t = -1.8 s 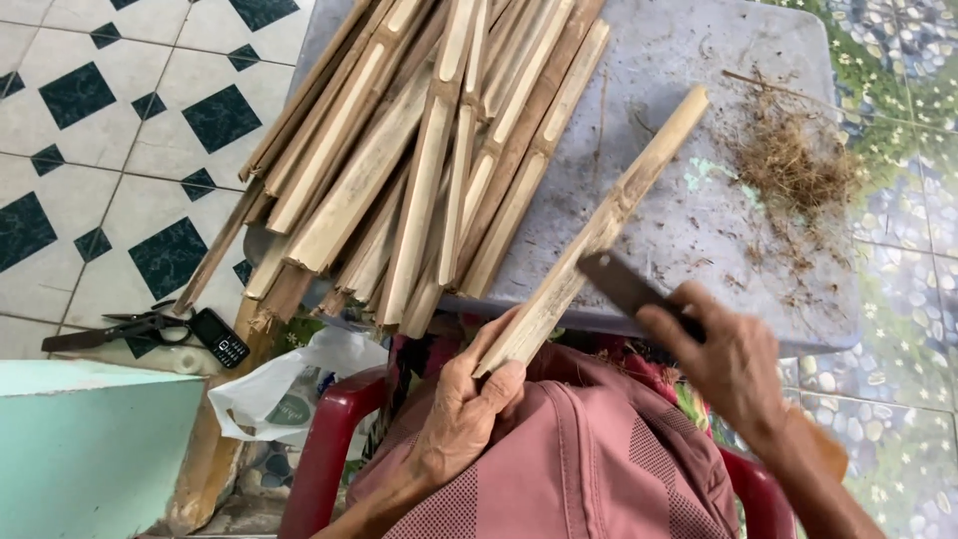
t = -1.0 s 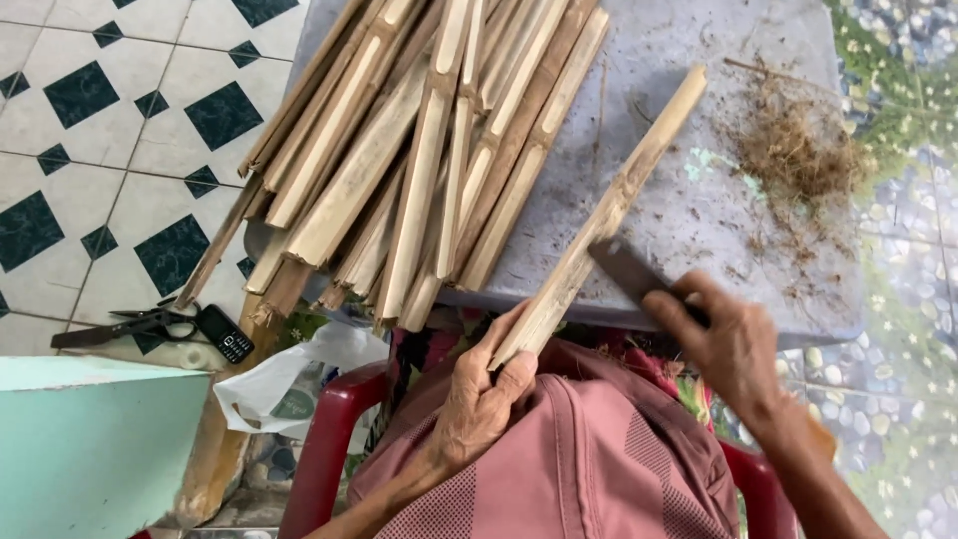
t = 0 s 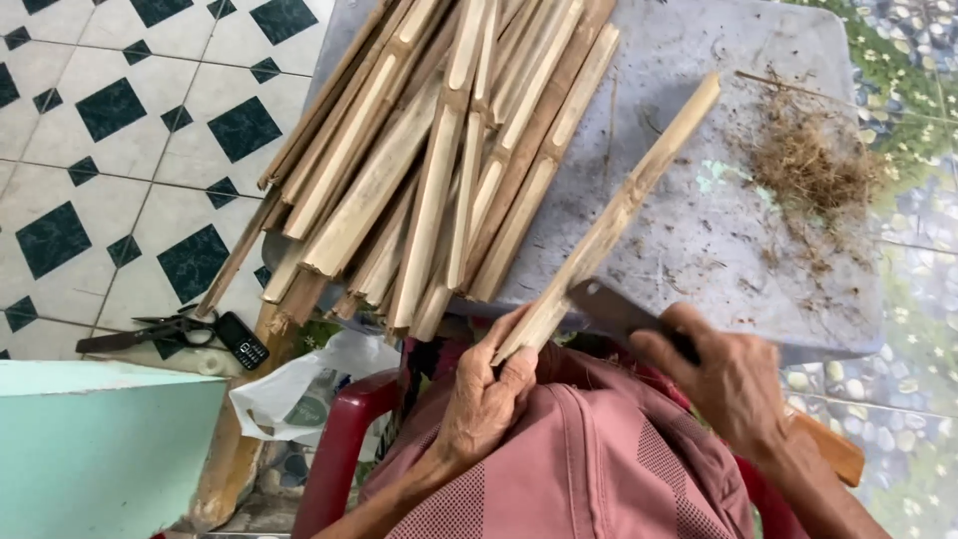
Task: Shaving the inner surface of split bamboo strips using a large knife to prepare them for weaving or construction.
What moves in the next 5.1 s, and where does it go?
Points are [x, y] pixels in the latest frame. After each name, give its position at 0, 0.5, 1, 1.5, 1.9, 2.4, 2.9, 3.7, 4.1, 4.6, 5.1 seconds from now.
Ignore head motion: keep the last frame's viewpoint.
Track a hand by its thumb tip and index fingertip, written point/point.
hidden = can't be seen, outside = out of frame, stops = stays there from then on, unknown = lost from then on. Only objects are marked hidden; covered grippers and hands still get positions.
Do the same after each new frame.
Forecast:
split bamboo strip: [609, 223] [613, 224] [604, 216] [607, 207] [611, 213] [625, 219] [633, 220] [633, 205] [633, 204] [621, 205] [624, 56]
large knife with wooden handle: [713, 370] [735, 350] [700, 373] [696, 363] [700, 257] [685, 314] [667, 302] [650, 343] [668, 323] [714, 307] [737, 219]
left hand: [532, 348]/[542, 307] [536, 351]/[544, 306] [531, 345]/[541, 304] [532, 328]/[543, 288] [552, 339]/[564, 337] [564, 349]/[575, 320] [574, 381]/[595, 322] [573, 363]/[577, 363] [576, 362]/[575, 355] [538, 324]/[550, 322] [513, 306]/[534, 274]
right hand: [644, 343]/[666, 336] [662, 321]/[687, 312] [632, 355]/[642, 339] [631, 335]/[652, 336] [666, 209]/[672, 215] [631, 279]/[635, 286] [633, 273]/[645, 281] [605, 319]/[617, 329] [618, 300]/[629, 311] [670, 278]/[667, 297] [683, 162]/[690, 146]

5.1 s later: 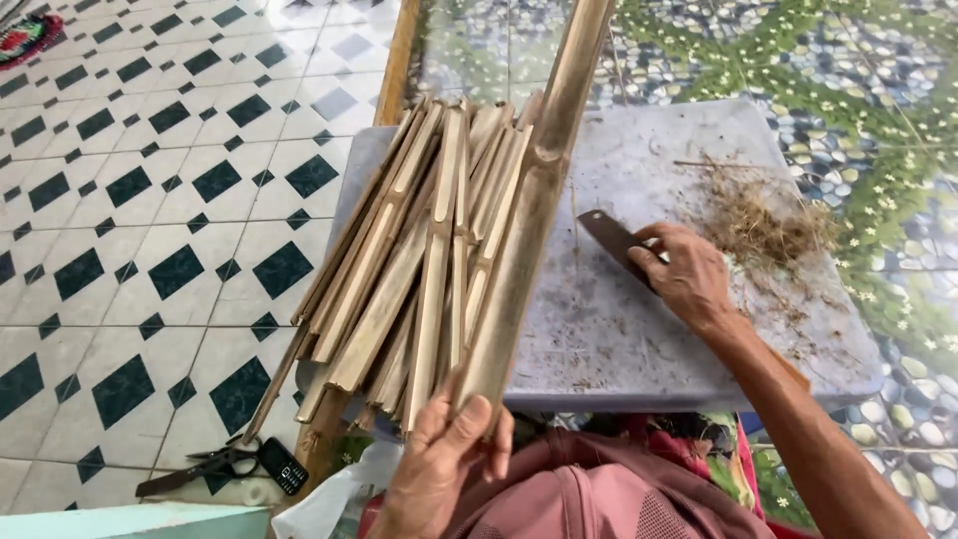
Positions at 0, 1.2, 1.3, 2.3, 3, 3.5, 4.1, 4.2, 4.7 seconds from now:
split bamboo strip: [534, 202] [665, 216] [667, 217] [466, 161] [514, 317] [511, 315] [584, 357] [604, 365] [546, 266]
large knife with wooden handle: [689, 292] [663, 292] stops
left hand: [484, 404]/[503, 373] [587, 372]/[581, 366] [585, 372]/[578, 368] [523, 346]/[555, 345] [465, 368]/[459, 279] [447, 345]/[467, 304] [467, 367]/[518, 332] [457, 362]/[541, 329] [528, 397]/[542, 330]
right hand: [633, 251]/[637, 237] [621, 343]/[619, 283] [621, 346]/[619, 286] [681, 321]/[677, 280] [707, 299]/[701, 266] [677, 340]/[682, 303] [759, 291]/[726, 260] [776, 293]/[732, 253] [703, 229]/[740, 178]

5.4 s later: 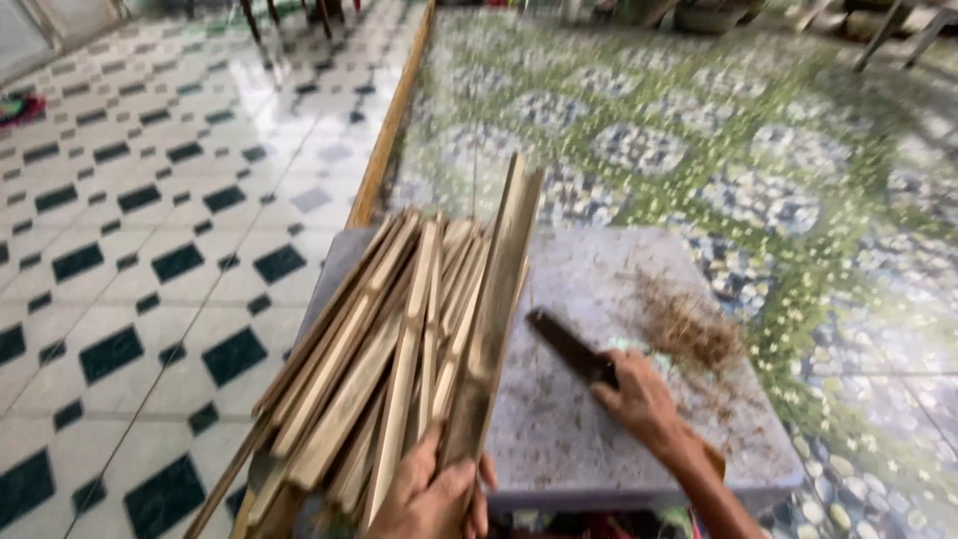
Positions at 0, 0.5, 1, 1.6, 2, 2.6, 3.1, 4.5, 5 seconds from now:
split bamboo strip: [484, 352] [468, 404] [495, 450] [506, 447] [505, 446] stops
large knife with wooden handle: [626, 389] [632, 405] [626, 459] [625, 510] outside [595, 536] outside outside outside
left hand: [475, 457]/[488, 462] [471, 468]/[481, 438] [509, 460]/[525, 430] [468, 536]/[500, 509] outside/[487, 520] outside/[476, 522] outside/[480, 515] outside/[472, 523] outside/[472, 514]
right hand: [594, 388]/[602, 359] [610, 390]/[599, 396] [610, 418]/[589, 395] [597, 471]/[592, 449] [544, 537]/[530, 536] [549, 483]/[535, 489] [540, 505]/[512, 497] [540, 487]/[518, 496] [543, 485]/[525, 473]

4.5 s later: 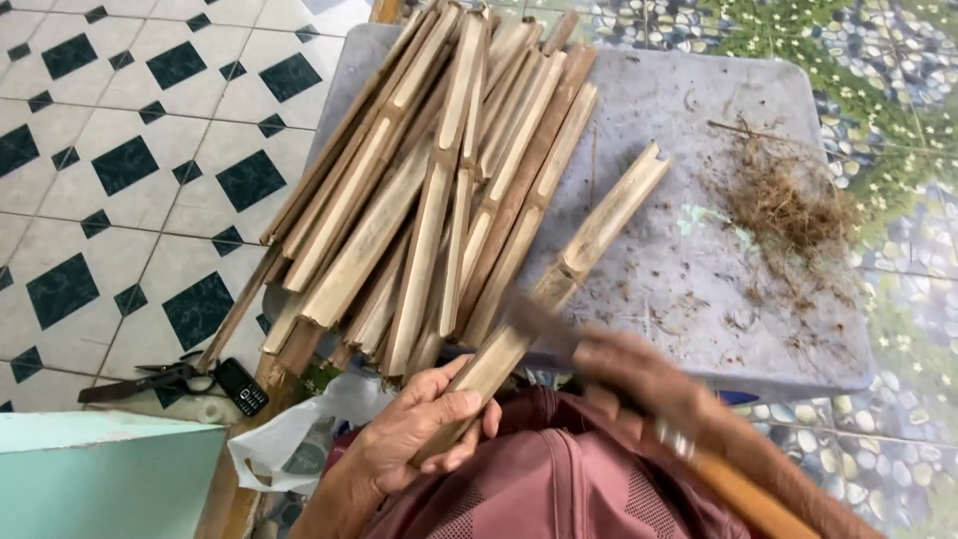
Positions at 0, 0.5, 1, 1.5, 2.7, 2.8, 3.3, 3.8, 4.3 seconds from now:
split bamboo strip: [542, 304] [541, 304] [544, 298] [546, 294] [532, 321] [532, 328] [531, 322] [539, 318] [540, 320]
large knife with wooden handle: [653, 424] [644, 421] [664, 373] [685, 333] [720, 319] [690, 374] [730, 328] [731, 324] [753, 291]
left hand: [483, 397]/[502, 381] [481, 402]/[502, 372] [475, 401]/[496, 369] [477, 397]/[494, 386] [438, 429]/[452, 384] [439, 431]/[452, 389] [438, 426]/[457, 383] [435, 427]/[456, 371] [440, 427]/[459, 374]
right hand: [583, 357]/[552, 359] [587, 355]/[563, 337] [616, 297]/[587, 297] [640, 264]/[622, 276] [670, 242]/[659, 264] [633, 298]/[597, 292] [675, 246]/[673, 277] [677, 251]/[669, 267] [708, 224]/[721, 242]

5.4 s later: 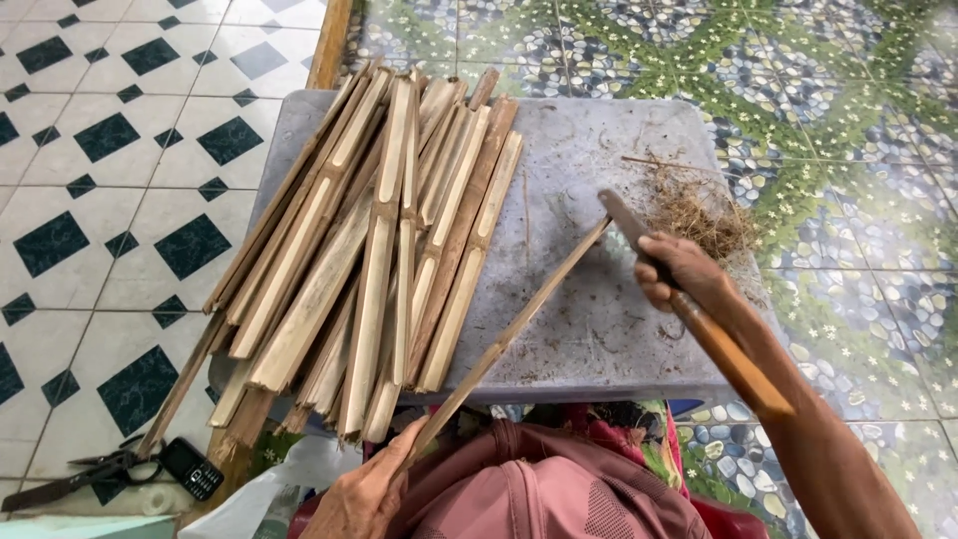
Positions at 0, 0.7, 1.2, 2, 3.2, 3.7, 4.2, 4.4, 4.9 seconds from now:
split bamboo strip: [497, 349] [507, 349] [518, 353] [517, 375] [463, 445] [451, 411] [460, 419] [452, 433] [441, 456]
large knife with wooden handle: [681, 299] [668, 339] [669, 439] [647, 484] [607, 523] [624, 493] [633, 490] [638, 493] [638, 501]
left hand: [408, 474]/[425, 416] [426, 456]/[458, 378] [477, 423]/[502, 378] [479, 460]/[456, 401] [413, 535]/[397, 488] [427, 490]/[404, 454] [422, 514]/[407, 472] [411, 531]/[393, 485] outside/[383, 503]
right hand: [646, 241]/[635, 245] [629, 276]/[630, 286] [633, 369]/[615, 364] [595, 403]/[588, 413] [548, 458]/[531, 469] [570, 414]/[542, 408] [580, 427]/[568, 436] [583, 424]/[581, 437] [581, 423]/[586, 446]

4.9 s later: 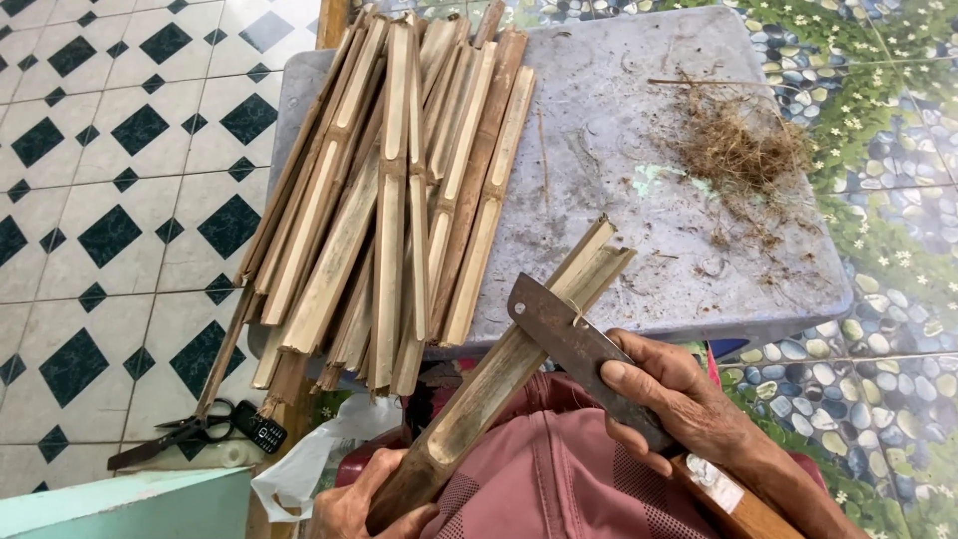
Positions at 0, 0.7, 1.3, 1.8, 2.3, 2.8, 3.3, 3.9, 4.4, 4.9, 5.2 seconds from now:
split bamboo strip: [472, 410] [373, 452] [491, 305] [499, 315] [490, 332] [505, 361] [514, 355] [499, 328] [496, 337] [474, 365] [489, 354]
large knife with wooden handle: [666, 446] [828, 348] [651, 458] [697, 409] [688, 421] [733, 343] [668, 389] [623, 443] [629, 430] [672, 376] [687, 349]
left hand: [434, 500]/[419, 455] [390, 499]/[372, 458] [470, 391]/[436, 349] [463, 401]/[435, 355] [478, 425]/[452, 348] [471, 452]/[474, 381] [476, 430]/[487, 365] [464, 386]/[462, 340] [472, 386]/[469, 360] [453, 403]/[459, 395] [461, 399]/[465, 386]
right hand: [602, 371]/[609, 393] [804, 252]/[809, 310] [577, 385]/[577, 399] [650, 328]/[620, 332] [634, 333]/[621, 353] [703, 243]/[691, 254] [610, 313]/[582, 316] [556, 378]/[549, 392] [557, 370]/[555, 382] [622, 280]/[603, 293] [638, 258]/[635, 280]

